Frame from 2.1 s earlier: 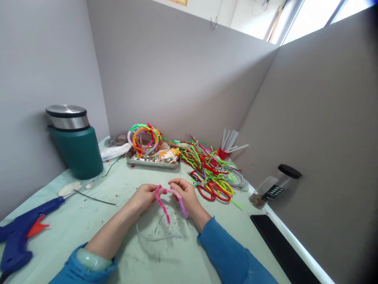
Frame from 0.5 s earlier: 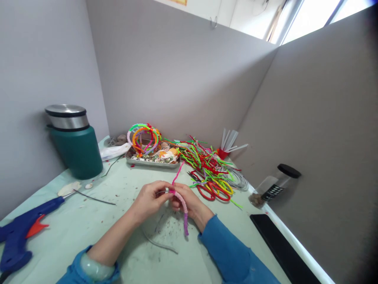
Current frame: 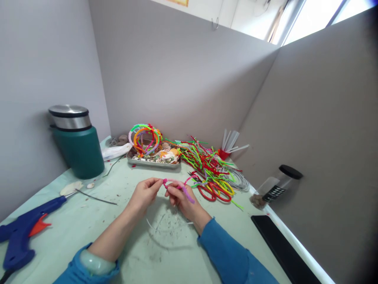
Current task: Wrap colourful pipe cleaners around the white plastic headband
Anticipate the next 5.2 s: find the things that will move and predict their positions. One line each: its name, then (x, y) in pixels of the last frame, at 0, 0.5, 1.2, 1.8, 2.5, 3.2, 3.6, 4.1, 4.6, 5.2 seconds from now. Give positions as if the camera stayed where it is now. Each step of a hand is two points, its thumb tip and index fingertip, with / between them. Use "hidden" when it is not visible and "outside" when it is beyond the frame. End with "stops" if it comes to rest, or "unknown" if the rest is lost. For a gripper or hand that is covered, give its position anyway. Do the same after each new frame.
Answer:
white plastic headband partly wrapped in purple and pale pink: (170, 183) (171, 184) (173, 188) (172, 189) (170, 189) (167, 195) (171, 187) stops
hot pink pipe cleaner: (181, 184) (177, 189) (178, 195) (172, 196) (158, 180) (159, 179) (166, 178) (162, 176) (166, 190) (164, 192)
left hand: (167, 180)/(165, 185) (167, 181)/(168, 182) (169, 192)/(169, 188) (168, 187)/(170, 190) (166, 184)/(161, 194) (166, 187)/(158, 197) (164, 188)/(168, 185) (164, 187)/(169, 187) (167, 187)/(169, 186) (163, 192)/(166, 191)
right hand: (169, 187)/(167, 188) (166, 193)/(163, 186) (171, 189)/(167, 185) (170, 188)/(168, 186) (171, 186)/(166, 187) (166, 194)/(167, 192) (171, 187)/(172, 186) stops

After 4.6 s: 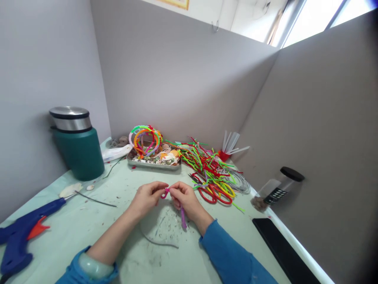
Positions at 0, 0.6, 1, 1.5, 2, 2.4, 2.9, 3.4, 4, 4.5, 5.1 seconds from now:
hot pink pipe cleaner: (166, 192) (164, 194) (161, 206) (152, 185) (156, 180) (156, 180) (168, 189) (160, 206) (162, 206) (157, 183) (157, 187)
left hand: (167, 190)/(169, 188) (163, 194)/(166, 193) (165, 193)/(168, 189) (165, 189)/(163, 196) (164, 188)/(165, 189) (163, 190)/(170, 186) (165, 190)/(170, 189) (169, 189)/(169, 186) (163, 195)/(167, 192) (166, 190)/(164, 197) (166, 190)/(160, 199)

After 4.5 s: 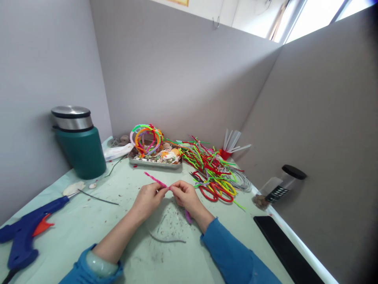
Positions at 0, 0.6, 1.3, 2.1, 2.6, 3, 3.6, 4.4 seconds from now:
hot pink pipe cleaner: (158, 181) (158, 185) (163, 180) (163, 199) (167, 199) (170, 197) (167, 180) (167, 181)
left hand: (167, 188)/(166, 195) (168, 188)/(162, 197) (164, 190)/(169, 186) (167, 188)/(170, 190) (170, 190)/(170, 187) (166, 192)/(169, 191) (169, 190)/(165, 195) (166, 182)/(163, 194)

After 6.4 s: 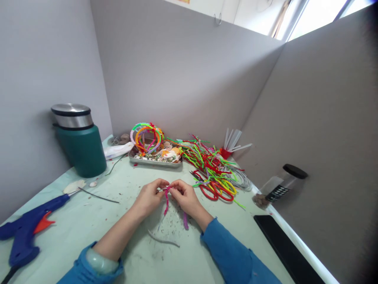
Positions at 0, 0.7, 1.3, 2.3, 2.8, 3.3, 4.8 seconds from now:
hot pink pipe cleaner: (167, 197) (169, 190) (165, 183) (168, 183) (168, 192) (166, 194) (165, 184)
left hand: (166, 191)/(169, 186) (167, 189)/(168, 192) (169, 185)/(162, 196) (165, 187)/(171, 186) (167, 187)/(170, 190) (171, 186)/(164, 196) (169, 188)/(162, 196)

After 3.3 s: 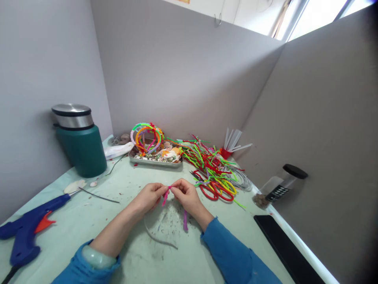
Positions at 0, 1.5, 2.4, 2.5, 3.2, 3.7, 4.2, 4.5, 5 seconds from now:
white plastic headband partly wrapped in purple and pale pink: (169, 188) (168, 189) (171, 186) (170, 186) (171, 189) (175, 195) (176, 195) (176, 190) (174, 186)
hot pink pipe cleaner: (167, 194) (165, 184) (169, 181) (169, 182) (169, 186) (176, 195) (179, 195) (179, 192) (177, 187)
left hand: (171, 186)/(164, 196) (169, 187)/(163, 195) (164, 188)/(172, 184) (165, 188)/(172, 185) (170, 189)/(168, 197) (175, 197)/(177, 202) (176, 195)/(176, 201) (176, 192)/(177, 196) (171, 185)/(173, 185)
right hand: (172, 188)/(172, 190) (170, 191)/(172, 192) (173, 186)/(175, 189) (172, 187)/(175, 189) (175, 185)/(174, 190) (173, 187)/(173, 190) (177, 185)/(179, 186) (179, 184)/(181, 187) (174, 187)/(175, 194)

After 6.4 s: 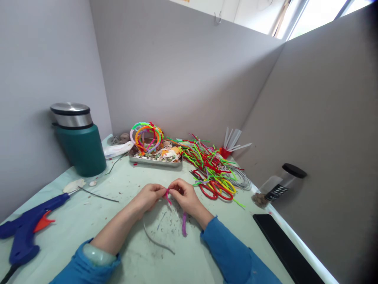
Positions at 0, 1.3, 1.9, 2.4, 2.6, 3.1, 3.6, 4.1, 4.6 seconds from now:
hot pink pipe cleaner: (168, 195) (170, 193) (176, 193) (176, 190) (175, 189) (168, 192) stops
left hand: (172, 188)/(165, 196) (171, 191)/(167, 201) (171, 192)/(171, 197) (173, 189)/(174, 190) (172, 188)/(172, 191) (170, 190)/(171, 192) (169, 191)/(167, 188) (163, 194)/(167, 191) (169, 191)/(165, 196)
right hand: (171, 191)/(170, 191) (171, 190)/(170, 195) (173, 185)/(175, 189) (173, 187)/(172, 196) (176, 180)/(170, 193) (170, 190)/(169, 187) stops

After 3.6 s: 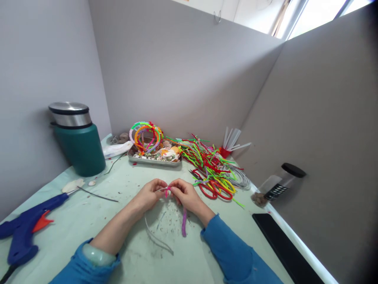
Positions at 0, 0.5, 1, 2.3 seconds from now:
left hand: (169, 191)/(167, 187) (163, 194)/(167, 191) (168, 190)/(165, 196) (165, 187)/(170, 179)

